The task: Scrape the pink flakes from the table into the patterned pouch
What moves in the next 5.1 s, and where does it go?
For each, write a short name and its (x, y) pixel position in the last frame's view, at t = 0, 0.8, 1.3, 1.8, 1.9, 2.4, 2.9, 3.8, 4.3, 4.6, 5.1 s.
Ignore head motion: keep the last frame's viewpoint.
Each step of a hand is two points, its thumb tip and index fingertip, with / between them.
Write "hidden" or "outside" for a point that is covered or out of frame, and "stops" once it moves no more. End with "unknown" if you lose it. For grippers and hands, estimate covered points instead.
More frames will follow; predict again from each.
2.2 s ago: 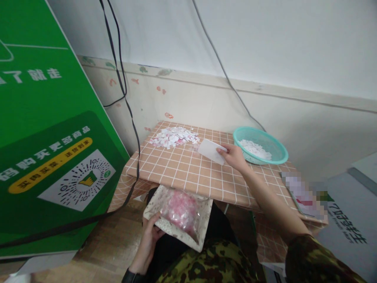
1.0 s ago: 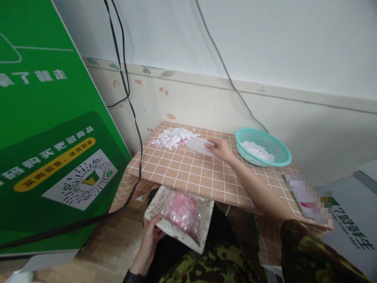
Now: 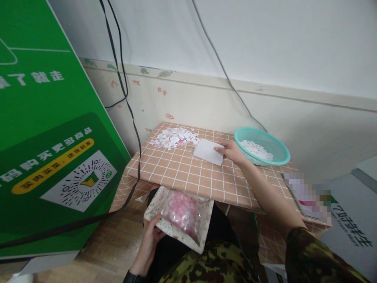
white plastic scraper: (209, 152) (198, 161) (194, 176) (223, 144) (221, 146) (212, 155) (210, 156) (214, 163) (218, 164) (216, 162) (216, 169)
patterned pouch with clear liner: (180, 217) (179, 217) (180, 217) (179, 216) (179, 216) (184, 219) (188, 221) (197, 220) (190, 217) (188, 218) (185, 217)
pink flakes: hidden (202, 149) (202, 149) (202, 149) (202, 149) (198, 155) (195, 155) (198, 157) (200, 157) (197, 156) (198, 154)
left hand: (160, 213)/(155, 207) (160, 213)/(156, 207) (161, 212)/(156, 207) (160, 212)/(156, 206) (160, 212)/(156, 206) (164, 212)/(160, 205) (168, 210)/(167, 204) (174, 213)/(174, 209) (170, 217)/(169, 212) (168, 219)/(167, 214) (164, 218)/(162, 212)
right hand: (214, 148)/(214, 149) (204, 157)/(204, 158) (199, 173)/(200, 176) (231, 147)/(228, 146) (228, 149)/(226, 148) (220, 154)/(216, 154) (216, 154)/(213, 155) (220, 157)/(216, 158) (222, 160)/(220, 160) (221, 158)/(217, 157) (222, 164)/(217, 162)

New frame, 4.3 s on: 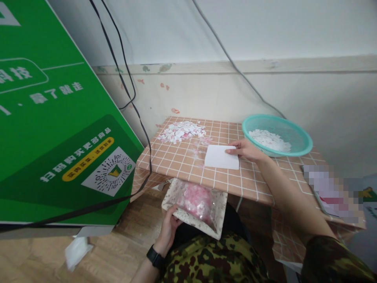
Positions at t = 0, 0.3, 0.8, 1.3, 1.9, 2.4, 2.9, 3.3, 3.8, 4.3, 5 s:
white plastic scraper: (221, 156) (219, 154) (218, 162) (214, 166) (204, 175) (217, 156) (210, 154) (211, 156) (210, 162) (210, 164) (212, 148)
patterned pouch with clear liner: (195, 206) (193, 207) (191, 206) (190, 206) (190, 205) (189, 206) (185, 206) stops
pink flakes: (201, 149) (199, 149) (199, 147) (198, 148) (200, 145) (198, 147) (193, 147) (196, 145) (199, 145) (199, 145) hidden
left hand: (176, 204)/(176, 201) (173, 206)/(174, 202) (171, 205)/(170, 200) (169, 202)/(168, 198) (169, 202)/(169, 199) (168, 202)/(166, 198) (164, 201)/(165, 197) stops
right hand: (225, 152)/(223, 152) (223, 150)/(221, 149) (224, 156)/(221, 155) (219, 161)/(215, 160) (210, 171)/(207, 169) (221, 151)/(222, 150) (216, 151)/(214, 150) (215, 151)/(215, 150) (214, 157)/(214, 156) (214, 159)/(213, 158) (217, 145)/(217, 142)

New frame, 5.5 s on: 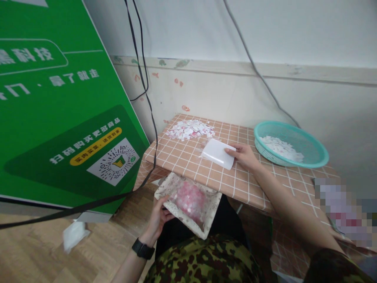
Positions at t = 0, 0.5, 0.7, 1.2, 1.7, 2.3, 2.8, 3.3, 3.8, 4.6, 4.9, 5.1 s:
white plastic scraper: (219, 153) (218, 157) (218, 160) (217, 160) (213, 161) (230, 150) (230, 157) (223, 152) (218, 151) (221, 153) (230, 154) (223, 152)
right hand: (225, 150)/(223, 149) (225, 152)/(222, 151) (224, 155)/(222, 154) (223, 156)/(221, 155) (219, 157)/(218, 157) (239, 145)/(237, 145) (235, 153)/(237, 154) (229, 148)/(231, 150) (225, 147)/(224, 147) (227, 147)/(226, 147) (233, 147)/(233, 148) (230, 147)/(229, 147)

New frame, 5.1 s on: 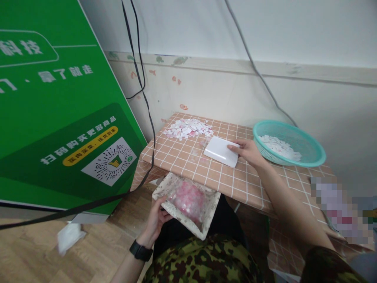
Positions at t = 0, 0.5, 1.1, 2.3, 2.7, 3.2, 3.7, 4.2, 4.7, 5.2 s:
white plastic scraper: (221, 152) (228, 157) (226, 159) (208, 155) (201, 155) (206, 159) (219, 145) (215, 151) (207, 148) (208, 159)
pink flakes: (201, 145) (207, 145) (207, 145) hidden hidden hidden (193, 152) (193, 152) (193, 152) (209, 142)
left hand: (167, 197)/(167, 194) (168, 197)/(167, 194) (168, 196)/(167, 194) (164, 196)/(165, 193) (163, 195)/(164, 193) (160, 193)/(160, 191) stops
right hand: (229, 146)/(227, 146) (232, 149)/(231, 148) (231, 154)/(232, 154) (213, 153)/(216, 151) (204, 150)/(205, 149) (211, 156)/(213, 156) (224, 140)/(225, 138) (221, 147)/(224, 146) (212, 144)/(213, 142) (214, 155)/(215, 152)

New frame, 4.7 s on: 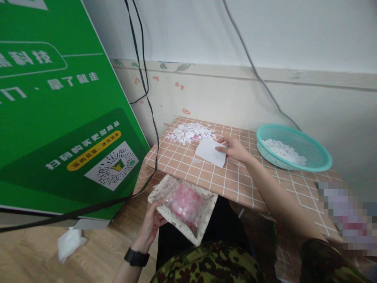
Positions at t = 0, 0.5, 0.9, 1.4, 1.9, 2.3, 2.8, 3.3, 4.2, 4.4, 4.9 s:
white plastic scraper: (211, 153) (212, 164) (209, 175) (233, 160) (200, 161) (234, 140) (226, 148) (223, 156) (224, 159) (223, 164) (229, 161)
patterned pouch with clear liner: (184, 208) (184, 207) (185, 207) (181, 205) (186, 210) (193, 214) (197, 215) stops
pink flakes: (196, 160) (213, 147) (213, 147) (213, 147) (213, 147) (213, 147) (210, 152) (205, 153) stops
left hand: (163, 199)/(163, 197) (162, 200)/(163, 196) (162, 199)/(163, 197) (162, 200)/(162, 198) (167, 202)/(168, 199) (173, 205)/(171, 200) (177, 204)/(174, 199) stops
right hand: (215, 149)/(217, 146) (218, 160)/(219, 157) (215, 168)/(215, 166) (239, 157)/(241, 155) (206, 159)/(203, 154) (242, 141)/(240, 137) (236, 147)/(231, 145) (232, 153)/(227, 152) (233, 157)/(229, 155) (232, 160)/(227, 158) (236, 157)/(232, 155)

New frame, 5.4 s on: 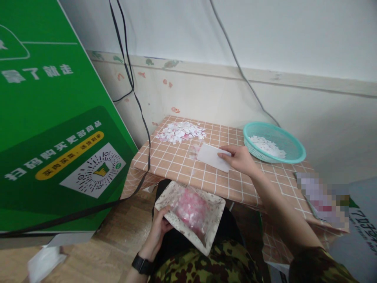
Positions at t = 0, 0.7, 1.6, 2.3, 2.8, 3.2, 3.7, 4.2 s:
white plastic scraper: (214, 157) (211, 156) (209, 157) (208, 163) (214, 162) (207, 163) (202, 152) (200, 158)
pink flakes: (194, 150) (192, 153) (190, 155) (192, 152) (194, 151) (192, 150) (188, 158) (186, 165)
left hand: (169, 205)/(167, 201) (169, 206)/(167, 200) (169, 205)/(166, 200) (166, 205)/(165, 200) (161, 204)/(161, 199) (163, 205)/(162, 200) (166, 205)/(165, 200) (167, 205)/(164, 200)
right hand: (220, 154)/(216, 151) (218, 153)/(214, 150) (216, 154)/(210, 151) (215, 160)/(211, 157) (220, 157)/(218, 154) (214, 158)/(212, 155) (208, 148)/(204, 144) (206, 154)/(201, 151)

